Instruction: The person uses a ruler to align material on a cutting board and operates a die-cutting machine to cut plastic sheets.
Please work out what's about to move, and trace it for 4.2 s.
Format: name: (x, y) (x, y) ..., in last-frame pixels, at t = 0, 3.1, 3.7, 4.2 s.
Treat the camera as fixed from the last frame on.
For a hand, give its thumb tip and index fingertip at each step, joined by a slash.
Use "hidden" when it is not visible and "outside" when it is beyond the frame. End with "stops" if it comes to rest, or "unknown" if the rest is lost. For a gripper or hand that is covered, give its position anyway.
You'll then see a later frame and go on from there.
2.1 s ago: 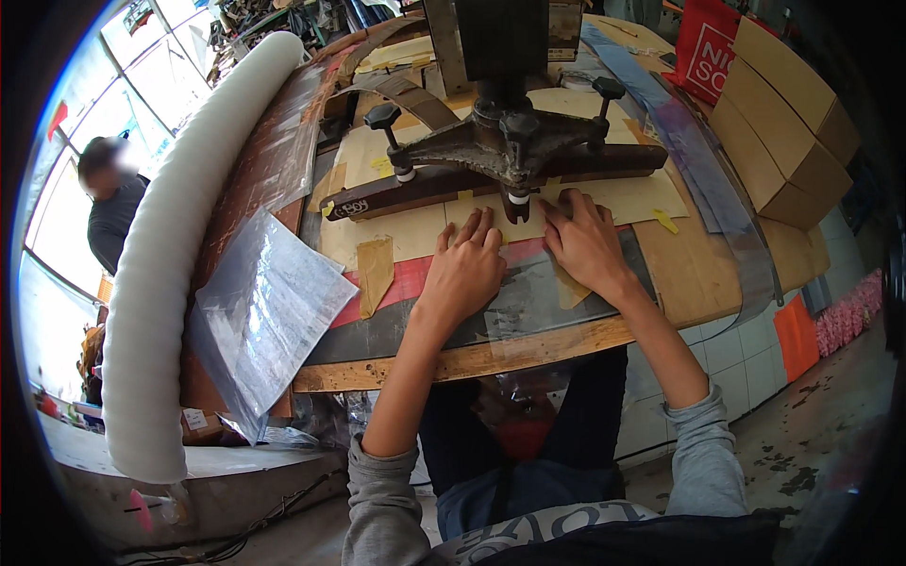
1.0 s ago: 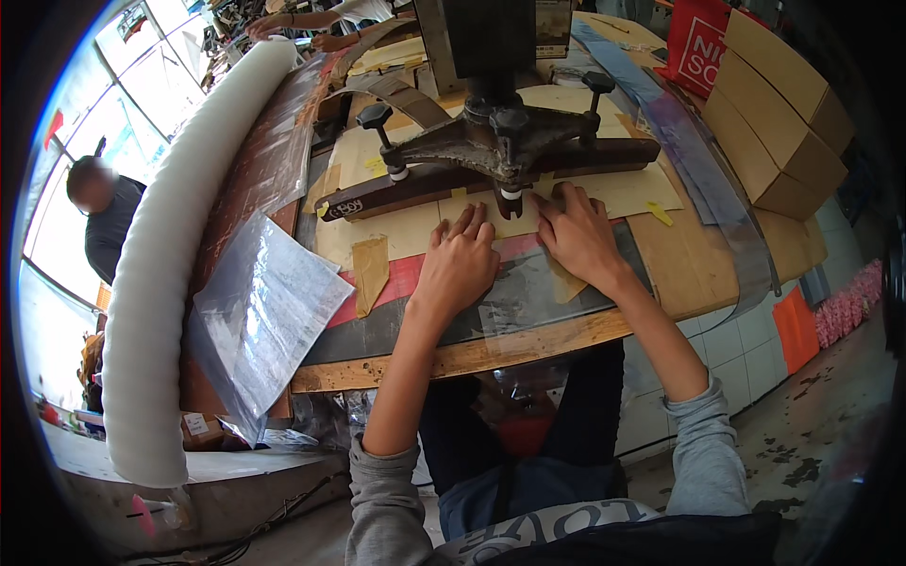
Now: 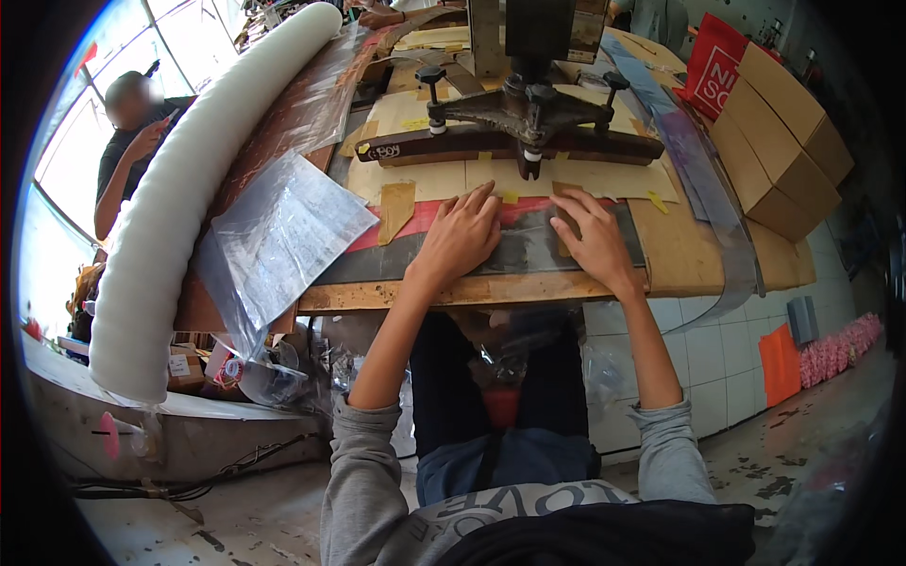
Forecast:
left hand: (496, 221)/(490, 205) (496, 242)/(492, 218) stops
right hand: (555, 219)/(556, 197) (562, 231)/(570, 229) (545, 244)/(558, 214) (546, 238)/(558, 215)

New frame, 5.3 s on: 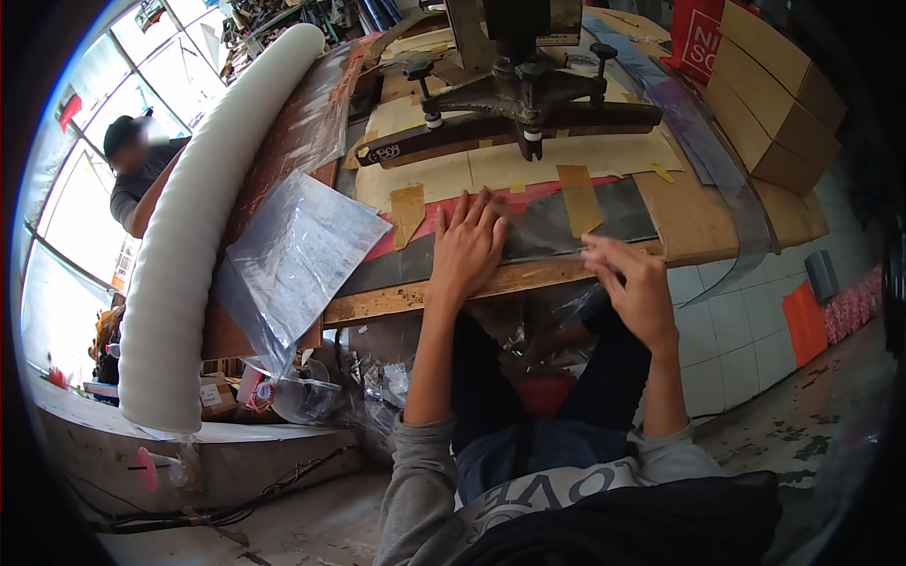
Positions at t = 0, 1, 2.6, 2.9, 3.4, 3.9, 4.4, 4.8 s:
clear plastic strip: (535, 269) (540, 349) (253, 173) (272, 178) (271, 190) (275, 177) (302, 142) (303, 134)
left hand: (501, 222)/(494, 201) (492, 281)/(506, 242) (240, 266)/(228, 240) (250, 249)/(247, 223) (232, 273)/(246, 264) (250, 254)/(252, 249) (296, 192)/(292, 179) (293, 181)/(280, 174)
right hand: (588, 265)/(588, 249) (583, 379)/(579, 366) (249, 95)/(269, 80) (363, 186)/(361, 182) (403, 228)/(391, 222) (413, 229)/(403, 225) (426, 239)/(416, 233) (431, 239)/(421, 232)

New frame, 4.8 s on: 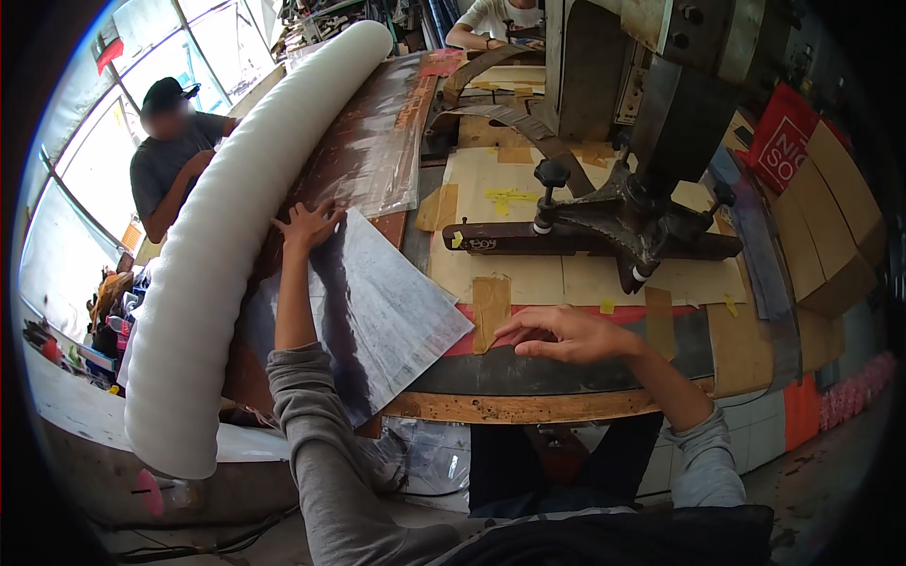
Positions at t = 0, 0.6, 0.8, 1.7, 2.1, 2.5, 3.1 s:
clear plastic strip: hidden hidden hidden (771, 276) (771, 276) (772, 295) (777, 325)
left hand: (344, 211)/(329, 197) (351, 210)/(348, 192) (356, 212)/(350, 191) (576, 419)/(592, 380) (603, 425)/(623, 400) (694, 432)/(708, 413) (754, 384)/(764, 366)
right hand: (516, 354)/(501, 335) (517, 355)/(504, 337) (519, 355)/(505, 335) (775, 344)/(795, 348) (774, 345)/(795, 345) (793, 343)/(797, 349) (796, 326)/(788, 335)

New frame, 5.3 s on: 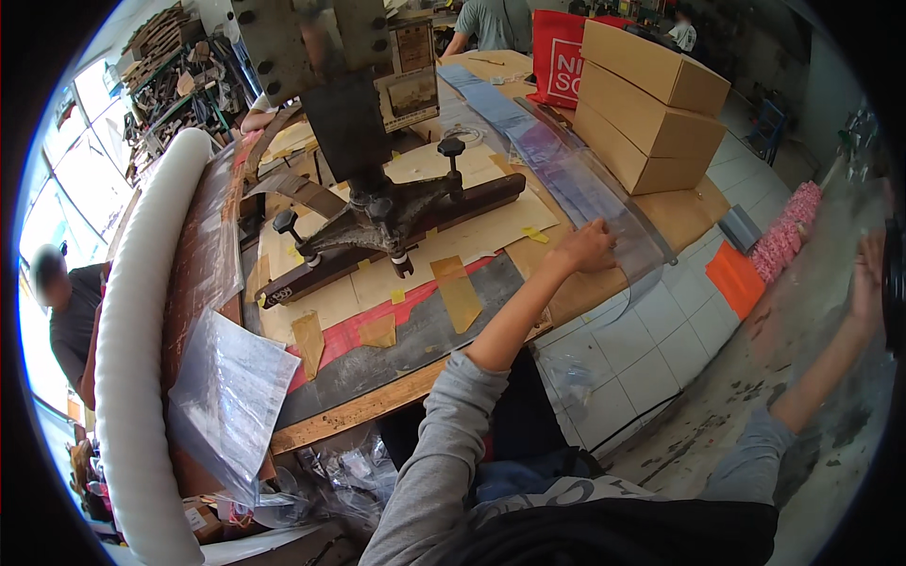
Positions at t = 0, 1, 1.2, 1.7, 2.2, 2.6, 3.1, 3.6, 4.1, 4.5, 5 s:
clear plastic strip: (722, 248) (439, 439) (405, 458) (329, 473) (452, 433) (446, 372) (443, 365) (441, 352) (441, 359) (437, 357) (433, 350)
left hand: (614, 271)/(612, 244) (272, 430)/(273, 383) (220, 434)/(200, 400) (138, 524)/(117, 511) (387, 456)/(361, 400) (434, 400)/(390, 329) (428, 386)/(401, 349) (433, 365)/(420, 338) (431, 349)/(413, 321) (417, 333)/(404, 306) (418, 324)/(404, 297)

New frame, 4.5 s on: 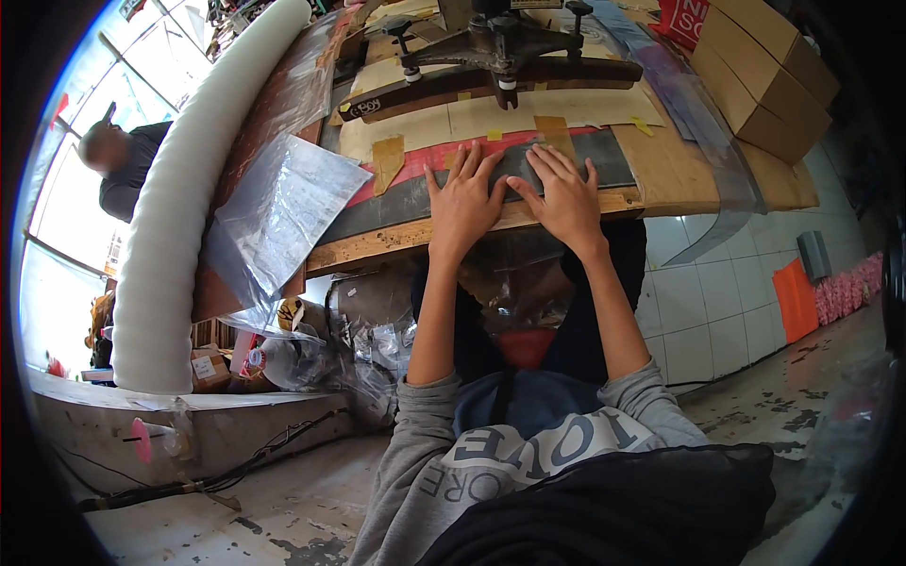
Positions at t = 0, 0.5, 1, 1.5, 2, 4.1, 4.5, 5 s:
right hand: (510, 183)/(535, 154) (510, 174)/(535, 146) (513, 176)/(537, 149) (518, 173)/(538, 149) stops

